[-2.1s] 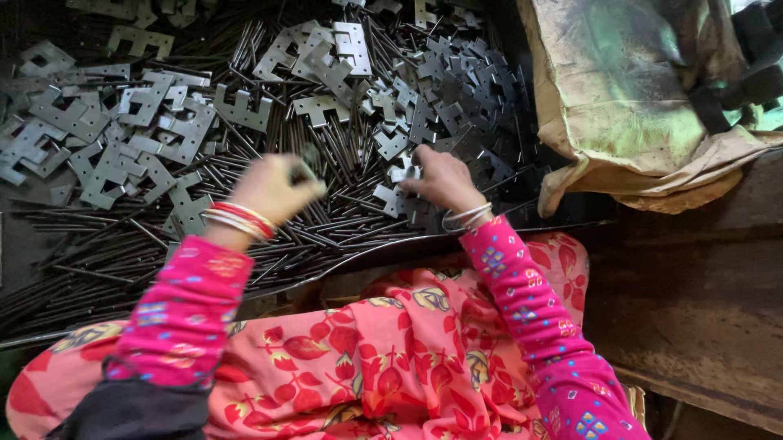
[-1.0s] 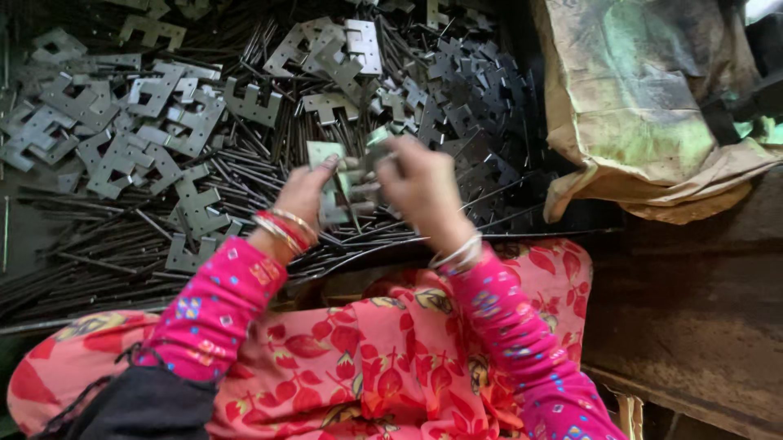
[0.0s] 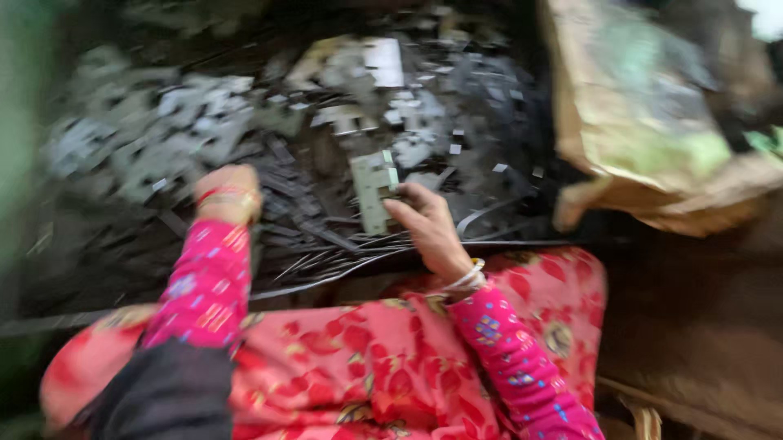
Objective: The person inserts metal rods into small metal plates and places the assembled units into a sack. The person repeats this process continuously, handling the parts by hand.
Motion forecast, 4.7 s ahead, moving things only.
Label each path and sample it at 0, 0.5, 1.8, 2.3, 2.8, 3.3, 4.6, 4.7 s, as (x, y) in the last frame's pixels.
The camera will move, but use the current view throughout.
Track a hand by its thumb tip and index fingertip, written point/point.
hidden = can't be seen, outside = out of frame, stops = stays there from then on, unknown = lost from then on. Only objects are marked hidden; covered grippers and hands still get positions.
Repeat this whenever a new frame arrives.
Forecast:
large notched metal hinge plate: (369, 192) (688, 77) hidden hidden hidden hidden hidden hidden
small metal hinge plate: (389, 183) (712, 68) hidden hidden hidden hidden hidden hidden
large notched metal hinge plate: (241, 194) (251, 188) (383, 211) (292, 151) (328, 188) (369, 189) (684, 89) (684, 89)
small metal hinge plate: hidden hidden (463, 173) (444, 170) (347, 201) (386, 181) (698, 92) (698, 92)
large notched metal hinge plate: hidden hidden hidden hidden hidden hidden (365, 212) (364, 228)
left hand: (247, 206)/(246, 195) (248, 193)/(218, 175) (369, 215)/(374, 207) (310, 130)/(318, 137) (326, 158)/(351, 170) (314, 175)/(301, 177) (345, 219)/(341, 205) (356, 225)/(356, 220)
right hand: (387, 200)/(382, 193) (705, 69)/(718, 75) (451, 183)/(460, 169) (457, 181)/(457, 176) (344, 228)/(350, 205) (390, 201)/(384, 191) (663, 75)/(685, 70) (554, 138)/(557, 136)

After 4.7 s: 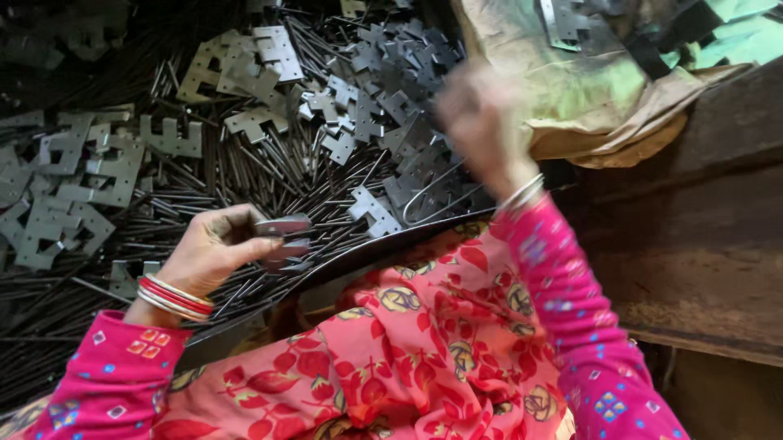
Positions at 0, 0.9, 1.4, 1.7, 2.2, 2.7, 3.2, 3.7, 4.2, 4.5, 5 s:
large notched metal hinge plate: (281, 238) (275, 230) (178, 210) (222, 230) (271, 216) (318, 152) (552, 17) (534, 17) (534, 17) (534, 17) hidden
small metal hinge plate: hidden (364, 148) (322, 183) (233, 230) (283, 202) (335, 141) (575, 10) (554, 13) (554, 13) (554, 13) hidden
large notched metal hinge plate: (128, 279) (128, 279) (128, 279) (128, 279) (128, 279) (160, 224) (186, 179) (204, 188) (227, 197) (299, 231) (291, 213)
small metal hinge plate: hidden (365, 218) (365, 218) (365, 218) (365, 218) (365, 218) (365, 218) (363, 209) (348, 124) (368, 181) (375, 173)
left hand: (271, 237)/(272, 232) (259, 243)/(262, 231) (191, 185)/(207, 181) (185, 194)/(237, 191) (199, 211)/(179, 217) (183, 255)/(154, 252) (129, 153)/(150, 170) (199, 215)/(209, 169) (245, 215)/(256, 188) (299, 248)/(295, 229) (287, 222)/(278, 211)
right hand: (455, 98)/(457, 95) (368, 172)/(375, 148) (347, 180)/(342, 174) (243, 258)/(241, 233) (288, 221)/(284, 213) (348, 168)/(352, 162) (581, 3)/outside (362, 223)/(356, 194) (389, 140)/(392, 131) (371, 181)/(372, 166) (374, 178)/(380, 166)

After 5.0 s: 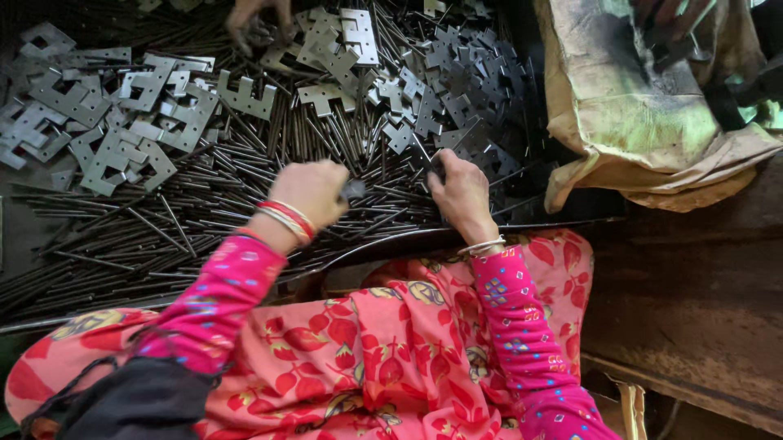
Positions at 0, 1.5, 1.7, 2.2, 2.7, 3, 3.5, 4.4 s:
large notched metal hinge plate: (351, 189) (348, 175) (358, 170) (637, 25) (636, 51) (636, 51) (636, 51) hidden
small metal hinge plate: (436, 167) (366, 167) (375, 161) (654, 25) (650, 52) (650, 52) (650, 52) hidden
large notched metal hinge plate: (245, 95) (245, 95) (263, 86) (245, 96) (284, 135) (288, 139) (353, 212) (348, 169)
small metal hinge plate: hidden hidden hidden hidden hidden (432, 176) (416, 169) (432, 162)
left hand: (341, 198)/(335, 186) (320, 115)/(312, 125) (282, 106)/(261, 95) (227, 108)/(227, 101) (283, 139)/(296, 139) (306, 165)/(297, 163) (331, 219)/(333, 212) (361, 179)/(370, 186)
right hand: (429, 173)/(439, 162) (367, 188)/(364, 176) (374, 183)/(373, 171) (642, 46)/(647, 42) (458, 171)/(470, 158) (421, 187)/(440, 174) (417, 182)/(427, 174) (439, 165)/(438, 166)

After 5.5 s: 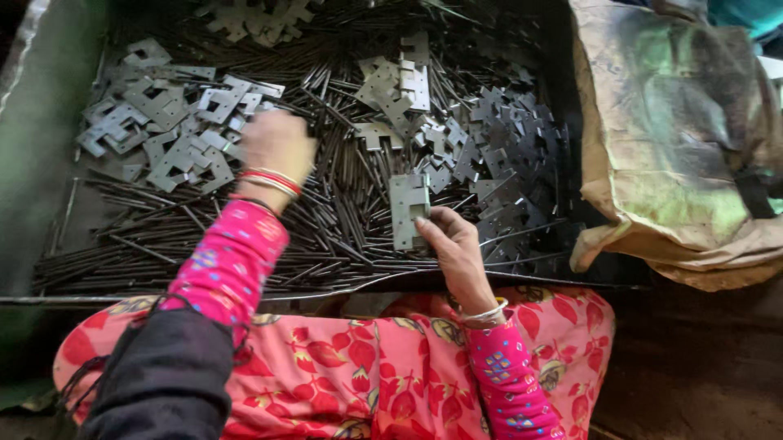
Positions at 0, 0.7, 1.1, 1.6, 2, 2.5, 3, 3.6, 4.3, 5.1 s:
large notched metal hinge plate: (405, 211) (642, 133) (687, 136) (687, 136) (687, 136) hidden hidden hidden hidden hidden
small metal hinge plate: (422, 205) (660, 134) (701, 140) (701, 140) (701, 140) hidden hidden hidden hidden hidden
large notched metal hinge plate: hidden (390, 169) (341, 101) (389, 171) (358, 186) (376, 187) (348, 163) (383, 209) (406, 213) (686, 141)
small metal hinge plate: hidden hidden hidden hidden hidden (467, 167) (472, 171) (404, 206) (423, 208) (707, 138)
left hand: (309, 145)/(290, 142) (366, 173)/(360, 163) (318, 92)/(332, 98) (389, 196)/(401, 174) (342, 198)/(338, 186) (356, 189)/(366, 183) (364, 142)/(375, 160) (377, 168)/(404, 183) (219, 152)/(200, 148) (299, 117)/(325, 96)
right hand: (420, 221)/(415, 216) (647, 156)/(650, 156) (686, 142)/(715, 139) (465, 176)/(471, 155) (451, 185)/(449, 166) (462, 188)/(470, 153) (459, 193)/(475, 168) (424, 185)/(427, 179) (422, 228)/(420, 218) (714, 139)/(745, 144)

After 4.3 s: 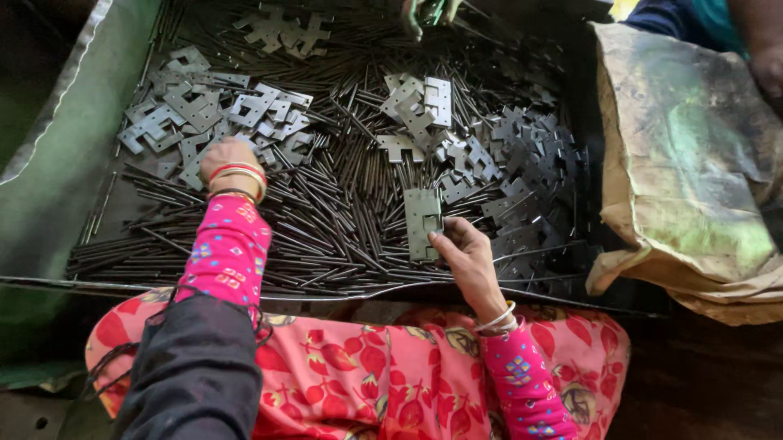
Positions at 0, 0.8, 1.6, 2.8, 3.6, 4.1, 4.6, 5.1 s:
large notched metal hinge plate: (420, 224) (702, 167) (710, 172) hidden hidden hidden hidden hidden
small metal hinge plate: (436, 220) (724, 166) (728, 174) hidden hidden hidden hidden hidden
large notched metal hinge plate: hidden (365, 130) (376, 148) (370, 175) (443, 223) (719, 140) (715, 155) (715, 155)
small metal hinge plate: hidden hidden hidden (481, 197) (461, 217) (739, 146) (731, 159) (731, 159)
large notched metal hinge plate: hidden (345, 201) (345, 201) (345, 201) (345, 201) (374, 171) (416, 179) (390, 171)
left hand: (247, 159)/(230, 154) (324, 128)/(350, 111) (368, 134)/(381, 145) (376, 161)/(387, 164) (355, 154)/(334, 159) (357, 176)/(346, 169) (401, 178)/(416, 173) (402, 191)/(390, 187)
right hand: (434, 239)/(433, 230) (730, 166)/(763, 173) (479, 178)/(479, 176) (483, 210)/(477, 199) (445, 235)/(443, 227) (707, 152)/(715, 148) (568, 167)/(580, 169) (472, 177)/(492, 164)

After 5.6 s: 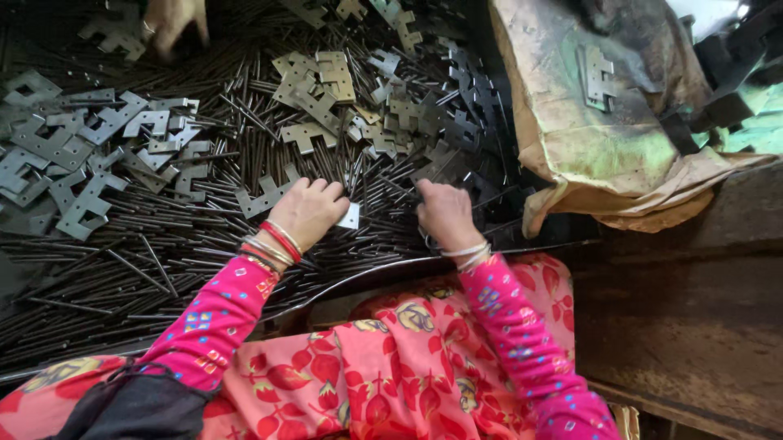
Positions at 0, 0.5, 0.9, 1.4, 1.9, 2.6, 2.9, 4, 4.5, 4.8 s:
large notched metal hinge plate: (347, 215) (254, 160) (299, 193) (345, 198) (490, 95) (597, 77) (597, 77) hidden hidden hidden
small metal hinge plate: (434, 165) (402, 158) (314, 193) (362, 191) (507, 90) (610, 77) (610, 77) hidden hidden hidden
large notched metal hinge plate: (266, 196) (266, 196) (266, 196) (268, 167) (271, 142) (346, 199) (297, 168) (203, 156) (303, 191) (319, 204)
small metal hinge plate: hidden hidden hidden hidden hidden hidden (367, 128) (372, 193) (328, 185) (351, 187)
left hand: (337, 210)/(337, 209) (264, 137)/(282, 140) (278, 158)/(321, 170) (298, 160)/(289, 153) (258, 152)/(249, 151) (338, 197)/(355, 200) (308, 173)/(324, 170) (202, 112)/(223, 126) (290, 152)/(328, 164) (325, 153)/(355, 168)
right hand: (421, 199)/(425, 192) (430, 175)/(420, 176) (313, 240)/(320, 215) (367, 209)/(362, 201) (507, 117)/(510, 109) (390, 139)/(403, 138) (367, 150)/(378, 135) (377, 201)/(386, 197) (333, 179)/(337, 171) (353, 205)/(344, 201)

